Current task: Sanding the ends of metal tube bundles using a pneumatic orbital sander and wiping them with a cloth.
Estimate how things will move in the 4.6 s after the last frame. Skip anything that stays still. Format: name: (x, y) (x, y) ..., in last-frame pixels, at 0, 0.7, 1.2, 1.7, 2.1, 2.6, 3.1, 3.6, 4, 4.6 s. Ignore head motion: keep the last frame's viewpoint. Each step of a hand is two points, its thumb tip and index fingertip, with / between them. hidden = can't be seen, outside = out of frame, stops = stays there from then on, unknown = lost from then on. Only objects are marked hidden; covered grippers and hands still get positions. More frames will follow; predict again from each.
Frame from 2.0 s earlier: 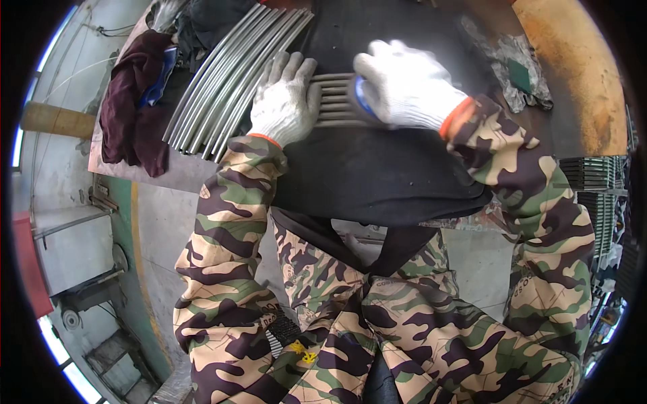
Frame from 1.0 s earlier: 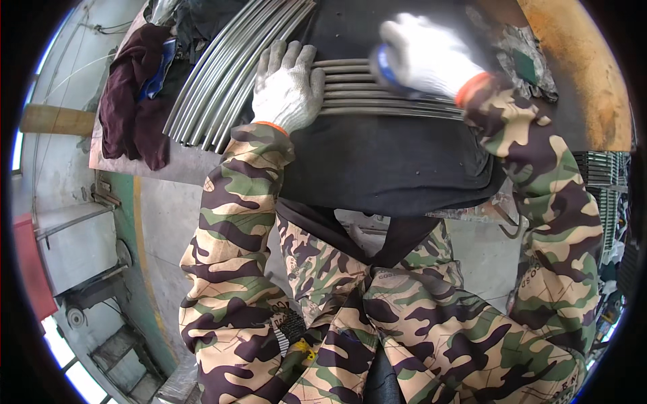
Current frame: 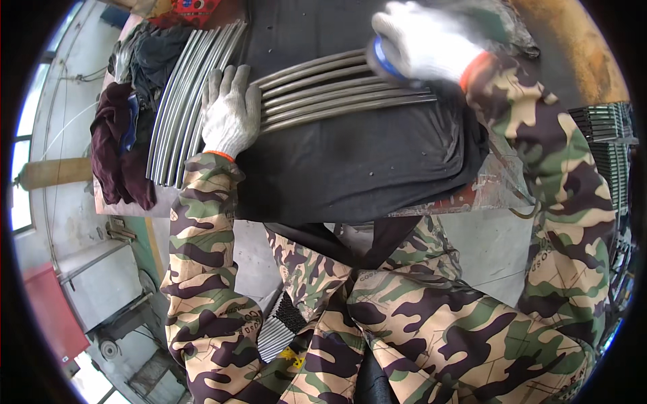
blue pneumatic orbital sander: (390, 57) (387, 57) (394, 72) (386, 53) (394, 62) (387, 61) (382, 57) (381, 52) (371, 52) (414, 35)
bundle of metal tubes: (319, 88) (325, 85) (327, 78) (325, 76) (324, 71) (321, 68) (322, 67) (319, 70) stops
left hand: (254, 88)/(243, 66) (265, 73)/(250, 58) (287, 74)/(265, 49) (298, 76)/(275, 43) (309, 70)/(279, 35) (308, 62)/(278, 35) (297, 51)/(275, 35) (297, 62)/(275, 40) (295, 76)/(275, 49) (292, 70)/(278, 56)
right hand: (389, 44)/(391, 34) (387, 43)/(393, 33) (391, 50)/(392, 38) (381, 38)/(389, 28) (391, 42)/(399, 32) (385, 42)/(393, 30) (383, 45)/(388, 32) (379, 37)/(386, 27) (368, 41)/(366, 26) (414, 12)/(421, 6)

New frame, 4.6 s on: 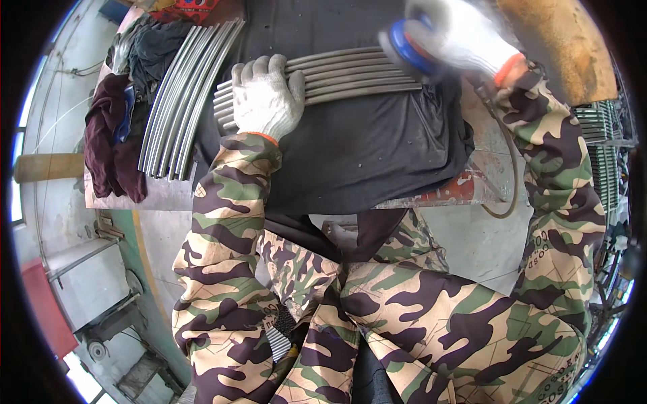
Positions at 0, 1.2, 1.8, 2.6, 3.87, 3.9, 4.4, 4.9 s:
blue pneumatic orbital sander: (411, 46) (368, 63) (369, 82) (350, 76) (358, 90) (362, 86) (387, 68) (384, 78)
bundle of metal tubes: (317, 78) (319, 88) (321, 90) (313, 93) (314, 96) (314, 94) (326, 92) (325, 96)
left hand: (295, 73)/(283, 59) (307, 91)/(290, 66) (311, 81)/(294, 57) (285, 92)/(269, 69) (274, 89)/(262, 69) (274, 89)/(262, 68) (270, 96)/(256, 71) (272, 105)/(257, 77)
right hand: (413, 26)/(419, 20) (367, 51)/(362, 38) (369, 62)/(365, 51) (348, 60)/(344, 47) (350, 60)/(350, 47) (356, 60)/(357, 48) (386, 54)/(388, 46) (382, 60)/(376, 47)

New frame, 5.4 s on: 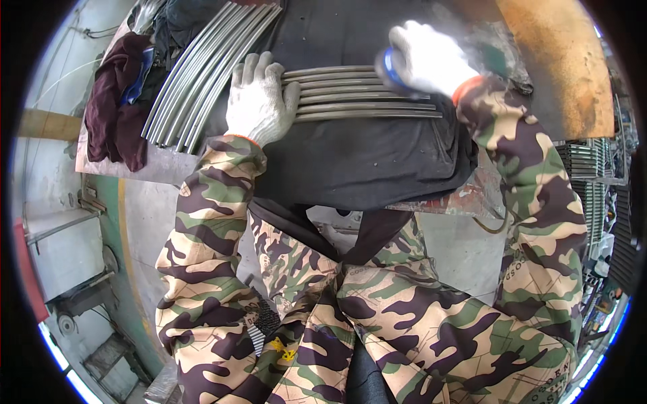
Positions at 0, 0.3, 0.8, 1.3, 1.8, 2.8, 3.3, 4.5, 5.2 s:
blue pneumatic orbital sander: (396, 69) (405, 79) (390, 101) (367, 70) (393, 72) (417, 93) (419, 73) (380, 74) (363, 72)
bundle of metal tubes: (339, 92) (344, 102) (331, 102) (338, 103) (340, 94) (345, 97) (347, 90) (340, 93) (341, 99)
left hand: (289, 86)/(282, 60) (300, 100)/(293, 71) (294, 94)/(280, 66) (306, 92)/(288, 62) (307, 77)/(291, 49) (288, 75)/(277, 47) (277, 72)/(267, 46) (289, 71)/(277, 46) (294, 81)/(282, 53)
right hand: (398, 55)/(396, 45) (404, 67)/(404, 58) (389, 84)/(391, 73) (364, 53)/(366, 45) (389, 58)/(391, 49) (419, 73)/(419, 62) (420, 59)/(418, 48) (382, 60)/(382, 49) (360, 58)/(361, 49)

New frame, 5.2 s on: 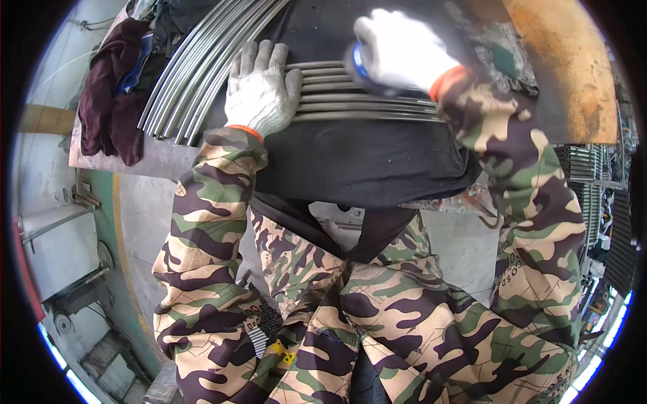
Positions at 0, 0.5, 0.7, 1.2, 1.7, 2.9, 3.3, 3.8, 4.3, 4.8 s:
blue pneumatic orbital sander: (366, 64) (380, 62) (416, 73) (474, 114) (469, 103) (484, 105) (490, 95) (455, 81) (406, 88) (399, 63)
left hand: (293, 71)/(281, 42) (295, 93)/(287, 63) (300, 105)/(282, 70) (378, 121)/(372, 62) (354, 123)/(354, 59) (284, 128)/(268, 63) (288, 101)/(273, 59) (297, 80)/(277, 52) (306, 76)/(282, 48) (312, 76)/(290, 49)
right hand: (364, 48)/(364, 40) (381, 44)/(382, 35) (416, 54)/(420, 48) (477, 98)/(479, 91) (467, 87)/(473, 74) (481, 73)/(488, 49) (496, 80)/(498, 72) (462, 61)/(466, 49) (407, 61)/(409, 52) (400, 46)/(402, 38)

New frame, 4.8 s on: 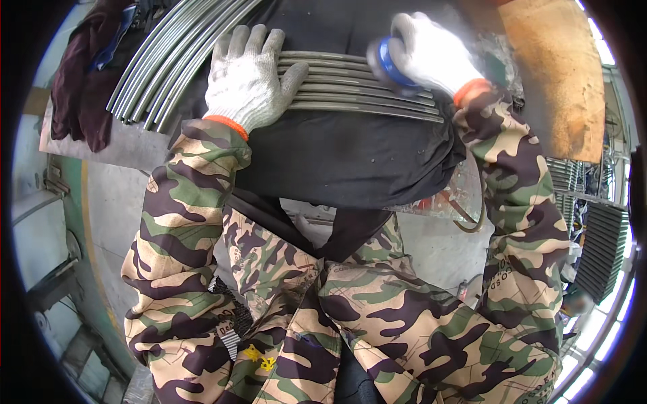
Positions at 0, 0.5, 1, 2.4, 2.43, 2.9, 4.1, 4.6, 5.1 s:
blue pneumatic orbital sander: (392, 63) (369, 85) (353, 60) (387, 81) (388, 89) (411, 83) (412, 116) (408, 83) (375, 100)
bundle of metal tubes: (332, 82) (319, 83) (314, 83) (320, 82) (322, 83) (318, 81) (314, 97) (326, 94) (315, 94)
left hand: (299, 65)/(279, 34) (285, 65)/(268, 31) (269, 64)/(259, 33) (259, 58)/(251, 34) (259, 58)/(251, 33) (249, 59)/(239, 29) (265, 93)/(252, 54) (271, 87)/(264, 49) (274, 82)/(266, 46)
right hand: (396, 46)/(399, 37) (375, 62)/(378, 50) (355, 47)/(358, 34) (395, 65)/(394, 54) (397, 74)/(395, 62) (417, 77)/(413, 61) (423, 111)/(421, 97) (410, 81)/(410, 70) (381, 91)/(381, 80)

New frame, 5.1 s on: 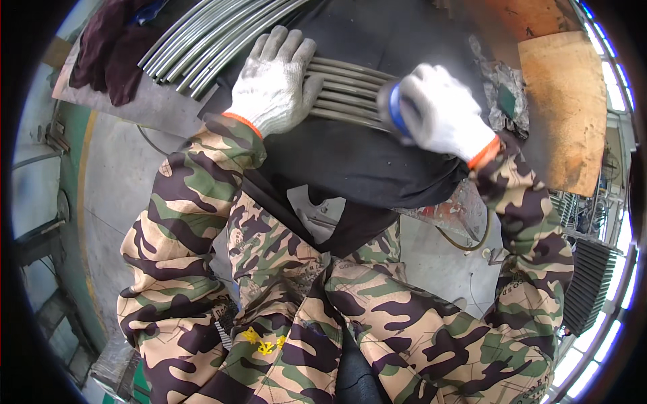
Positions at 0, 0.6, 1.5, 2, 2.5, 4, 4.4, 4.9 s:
blue pneumatic orbital sander: (402, 110) (368, 75) (417, 94) (419, 87) (485, 146) (495, 144) stops
bundle of metal tubes: (349, 94) (345, 98) (359, 95) (356, 101) (349, 98) (347, 98) (372, 105) (341, 104)
green scouring pad: (506, 101) (506, 101) (506, 101) (506, 101) (506, 101) (396, 116) (405, 123) (418, 134)
left hand: (314, 75)/(312, 40) (305, 87)/(308, 48) (301, 76)/(299, 44) (293, 94)/(296, 53) (294, 119)/(286, 56) (326, 121)/(318, 54) (310, 113)/(297, 51) (307, 104)/(295, 51)
right hand: (410, 103)/(411, 93) (372, 68)/(370, 55) (419, 92)/(417, 76) (422, 72)/(422, 62) (490, 134)/(495, 130) (379, 131)/(387, 79) (295, 124)/(295, 71) (414, 142)/(417, 92)

